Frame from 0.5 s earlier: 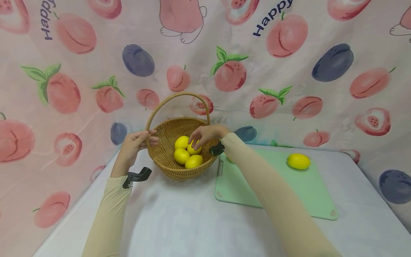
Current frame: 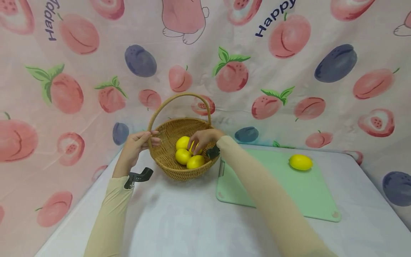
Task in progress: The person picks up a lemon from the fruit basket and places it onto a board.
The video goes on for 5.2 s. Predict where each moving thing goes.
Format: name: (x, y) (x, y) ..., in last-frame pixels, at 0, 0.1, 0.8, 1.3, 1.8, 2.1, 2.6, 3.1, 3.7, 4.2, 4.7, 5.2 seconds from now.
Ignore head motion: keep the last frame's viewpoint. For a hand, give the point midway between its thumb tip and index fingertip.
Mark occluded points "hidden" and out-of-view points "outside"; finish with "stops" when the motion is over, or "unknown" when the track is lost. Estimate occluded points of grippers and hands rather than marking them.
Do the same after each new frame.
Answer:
yellow lemon: (196, 162) (196, 162) (196, 162) (195, 164) (190, 165) (189, 165) (188, 164) (186, 165) (185, 165) (186, 165) (181, 160) (181, 155)
right hand: (192, 151) (192, 152) (193, 154) (194, 159) (190, 163) (188, 162) (189, 162) (186, 162) (184, 164) (185, 165) (181, 157) (180, 152)

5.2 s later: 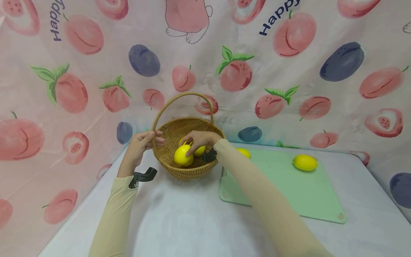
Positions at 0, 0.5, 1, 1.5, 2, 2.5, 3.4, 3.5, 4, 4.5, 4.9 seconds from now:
yellow lemon: (184, 155) (183, 152) (189, 145) (198, 142) (210, 141) (226, 139) (260, 145) (263, 146) (272, 148) (270, 152) (269, 155)
right hand: (183, 152) (183, 149) (191, 142) (199, 139) (212, 138) (228, 137) (262, 143) (265, 143) (273, 145) (271, 150) (270, 153)

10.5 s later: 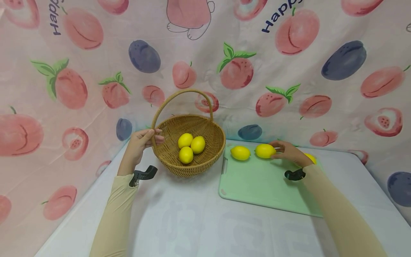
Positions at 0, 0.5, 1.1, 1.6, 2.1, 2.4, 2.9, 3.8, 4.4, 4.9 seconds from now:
right hand: (270, 151) (267, 149) (268, 154) (268, 154) (268, 155) (268, 154) (269, 153) (256, 129) (220, 131) (199, 136)

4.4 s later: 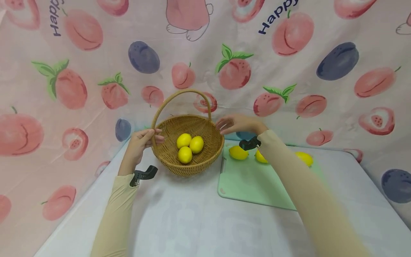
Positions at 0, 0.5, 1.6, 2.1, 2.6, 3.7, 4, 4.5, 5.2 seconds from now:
right hand: (219, 130) (198, 135) (182, 144) (184, 150) (185, 151) (190, 157) (188, 159) stops

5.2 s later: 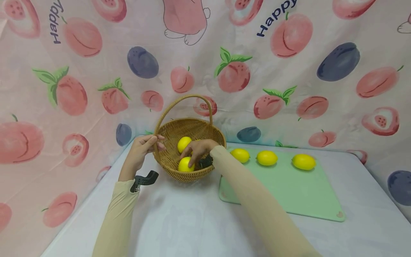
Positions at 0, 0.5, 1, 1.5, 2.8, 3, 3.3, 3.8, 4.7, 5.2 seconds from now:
yellow lemon: (186, 165) (182, 158) (180, 147) (185, 142) (216, 138) (223, 144) (232, 151) (240, 160) (244, 174) (245, 176)
right hand: (185, 162) (182, 154) (180, 144) (186, 139) (219, 136) (225, 142) (235, 150) (242, 159) (245, 172) (247, 174)

